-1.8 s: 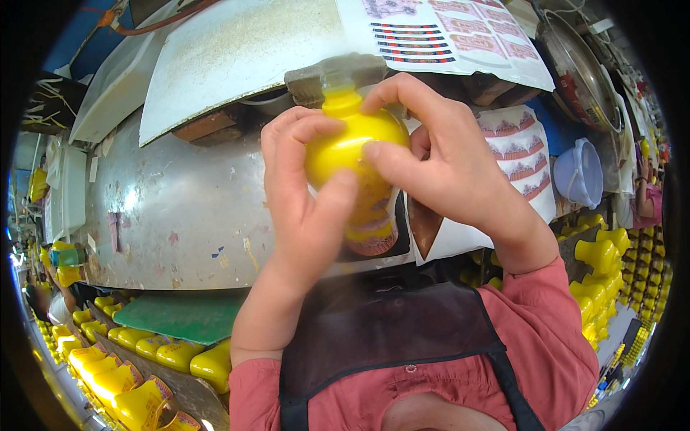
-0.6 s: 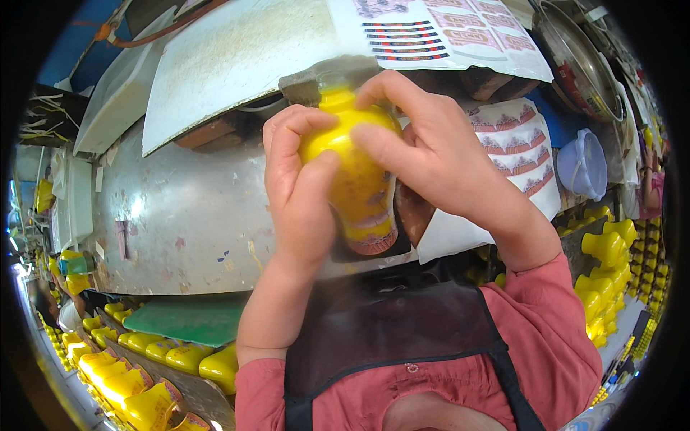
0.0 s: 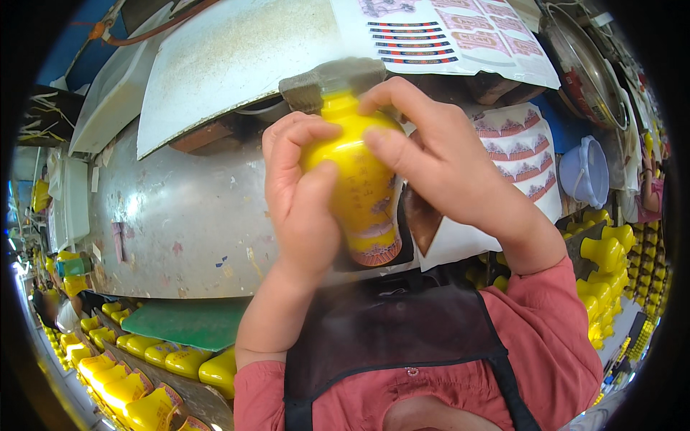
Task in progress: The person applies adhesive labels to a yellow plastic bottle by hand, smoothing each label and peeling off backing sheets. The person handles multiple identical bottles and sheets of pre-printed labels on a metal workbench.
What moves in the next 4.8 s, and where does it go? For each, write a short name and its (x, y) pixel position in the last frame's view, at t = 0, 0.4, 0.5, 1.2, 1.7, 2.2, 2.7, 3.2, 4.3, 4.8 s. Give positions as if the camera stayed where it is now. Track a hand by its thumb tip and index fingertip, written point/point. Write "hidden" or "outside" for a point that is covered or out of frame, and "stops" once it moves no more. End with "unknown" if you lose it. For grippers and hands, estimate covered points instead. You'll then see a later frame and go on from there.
flat brown scraper: (423, 215) (430, 233) (434, 226) (383, 202) (439, 228) (423, 200) (424, 192) (423, 194) (433, 192) (430, 192)
left hand: (327, 169)/(328, 128) (333, 147)/(320, 95) (333, 143)/(320, 93) (332, 147)/(319, 96) (326, 124)/(324, 101) (326, 118)/(332, 102) (333, 129)/(334, 101) (331, 121)/(337, 100) (335, 126)/(342, 96) (334, 140)/(329, 101)
right hand: (372, 133)/(374, 108) (388, 145)/(382, 128) (395, 121)/(384, 115) (412, 231)/(395, 232) (412, 163)/(402, 143) (385, 143)/(372, 110) (385, 146)/(363, 115) (383, 147)/(358, 117) stops

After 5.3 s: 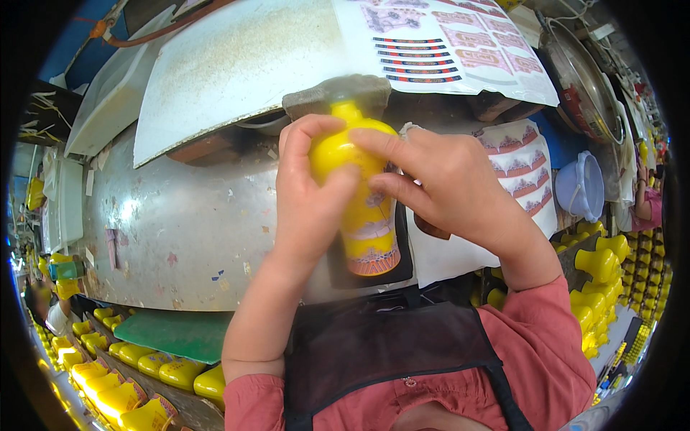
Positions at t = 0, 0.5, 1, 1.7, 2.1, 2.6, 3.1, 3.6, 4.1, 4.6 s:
flat brown scraper: (433, 218) (391, 115) (360, 216) (375, 230) (370, 238) (407, 254) (416, 249) (369, 249) (388, 196) (371, 220)
left hand: (345, 168)/(334, 129) (334, 154)/(332, 117) (350, 133)/(330, 108) (328, 134)/(323, 119) (303, 157)/(297, 129) (334, 185)/(297, 136) (348, 209)/(313, 156) (301, 197)/(307, 163) (303, 168)/(311, 123) (325, 151)/(311, 120)
right hand: (381, 166)/(363, 127) (399, 103)/(391, 82) (396, 225)/(376, 222) (402, 223)/(394, 224) (407, 229)/(400, 229) (374, 217)/(397, 152) (378, 211)/(395, 147) (390, 252)/(380, 249) (398, 216)/(386, 212) (399, 226)/(385, 230)

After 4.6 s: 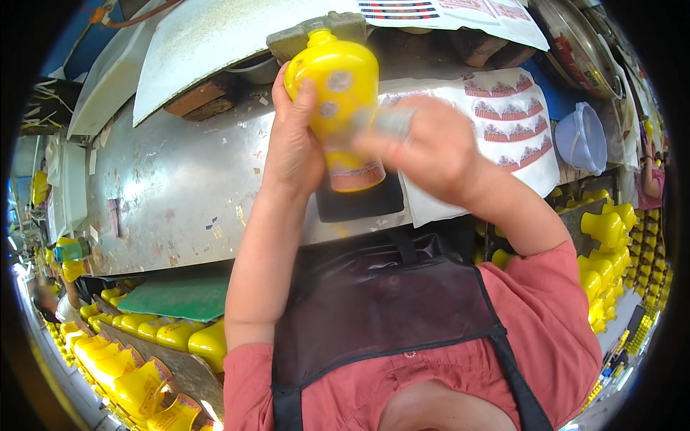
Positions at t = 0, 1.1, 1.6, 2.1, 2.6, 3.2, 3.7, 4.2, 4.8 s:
flat brown scraper: (349, 131) (410, 171) (392, 179) (409, 155) (354, 74) (359, 94) (354, 119) (351, 54) (342, 38)
left hand: (305, 77)/(296, 61) (332, 126)/(278, 83) (330, 119)/(277, 87) (358, 129)/(281, 86) (355, 126)/(284, 92) (310, 113)/(281, 77) (290, 100)/(294, 65) (341, 94)/(292, 60) (324, 67)/(307, 53)
right hand: (380, 141)/(362, 137) (373, 106)/(376, 66) (349, 138)/(376, 70) (379, 99)/(377, 70) (366, 88)/(362, 63) (381, 117)/(371, 103) (373, 128)/(368, 116) (361, 56)/(360, 29) (348, 24)/(346, 9)

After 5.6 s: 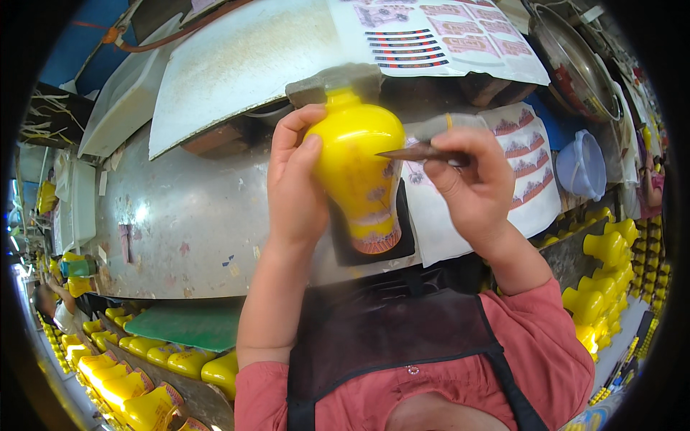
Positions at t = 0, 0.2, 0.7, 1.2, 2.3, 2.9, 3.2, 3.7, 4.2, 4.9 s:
flat brown scraper: (416, 154) (452, 223) (431, 229) (420, 229) (409, 180) (405, 185) stops
left hand: (316, 139)/(321, 111) (320, 153)/(323, 119) (324, 152)/(330, 121) (327, 144)/(332, 115) (351, 146)/(324, 108) (347, 132)/(342, 123) (342, 131)/(336, 123) stops
right hand: (425, 161)/(432, 141) (427, 160)/(417, 153) (403, 165)/(387, 149) (392, 156)/(379, 149) (372, 119)/(370, 110) (369, 123)/(372, 118) (368, 124)/(371, 119) (365, 125)/(370, 119) (366, 122)/(365, 113) (364, 123)/(363, 114)

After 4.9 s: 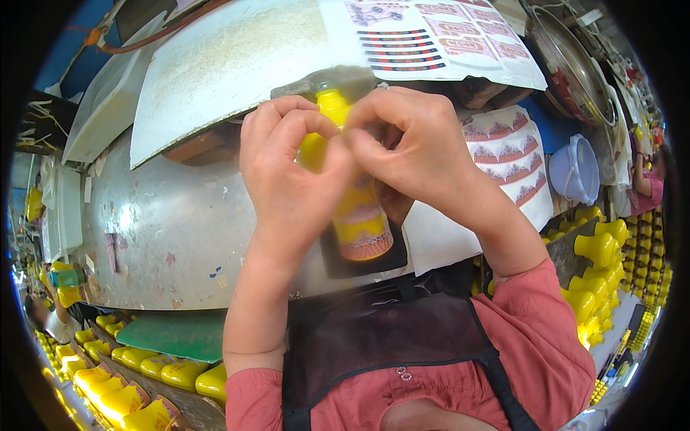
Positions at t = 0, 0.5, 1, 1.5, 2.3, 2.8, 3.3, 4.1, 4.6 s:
flat brown scraper: (396, 199) (394, 199) (391, 200) (389, 200) (389, 198) (397, 188) (397, 192) (397, 195) (425, 239)
left hand: (333, 140)/(326, 137) (334, 140)/(327, 137) (331, 140)/(324, 133) (332, 139)/(327, 135) (334, 150)/(314, 119) (338, 143)/(317, 115) (328, 146)/(315, 113) (307, 125)/(316, 110) (358, 206)/(322, 143)
right hand: (356, 133)/(355, 122) (356, 131)/(357, 125) (353, 132)/(356, 126) (355, 131)/(357, 128) (356, 125)/(357, 123) (353, 111)/(353, 106) (366, 134)/(348, 116) (362, 165)/(356, 118) (380, 193)/(387, 125)

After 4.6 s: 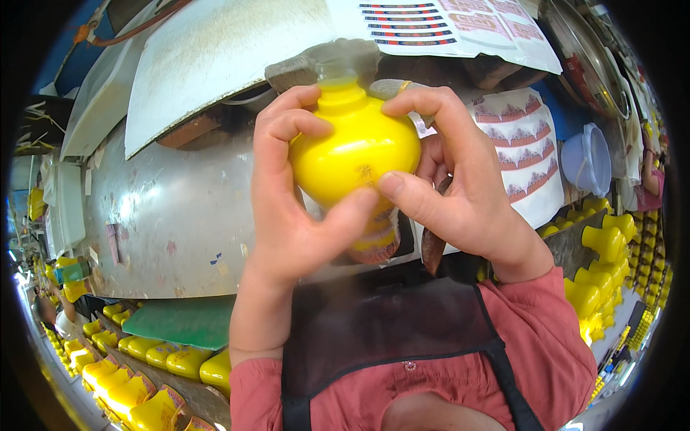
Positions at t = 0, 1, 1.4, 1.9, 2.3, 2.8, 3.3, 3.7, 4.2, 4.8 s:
yellow vase-shaped bottle with decals: (357, 167) (364, 182) (365, 183) (364, 181) (368, 181) (364, 177) (364, 174) (363, 175) (363, 172) (370, 180)
flat brown scraper: (434, 232) (445, 268) (445, 268) (443, 266) (451, 257) (440, 240) (439, 237) (438, 234) (440, 233) (469, 186)
left hand: (361, 193)/(320, 123) (344, 195)/(324, 149) (349, 200)/(327, 151) (348, 191)/(327, 146) (363, 199)/(334, 147) (356, 190)/(327, 134) (351, 174)/(325, 126) (356, 179)/(329, 121) (350, 179)/(329, 117) (356, 199)/(331, 128)
right hand: (385, 179)/(394, 103) (393, 185)/(406, 118) (394, 183)/(407, 119) (391, 180)/(404, 119) (391, 168)/(402, 112) (387, 151)/(394, 107) (386, 156)/(396, 111) (391, 150)/(392, 113) (390, 148)/(389, 108) (469, 63)/(412, 99)

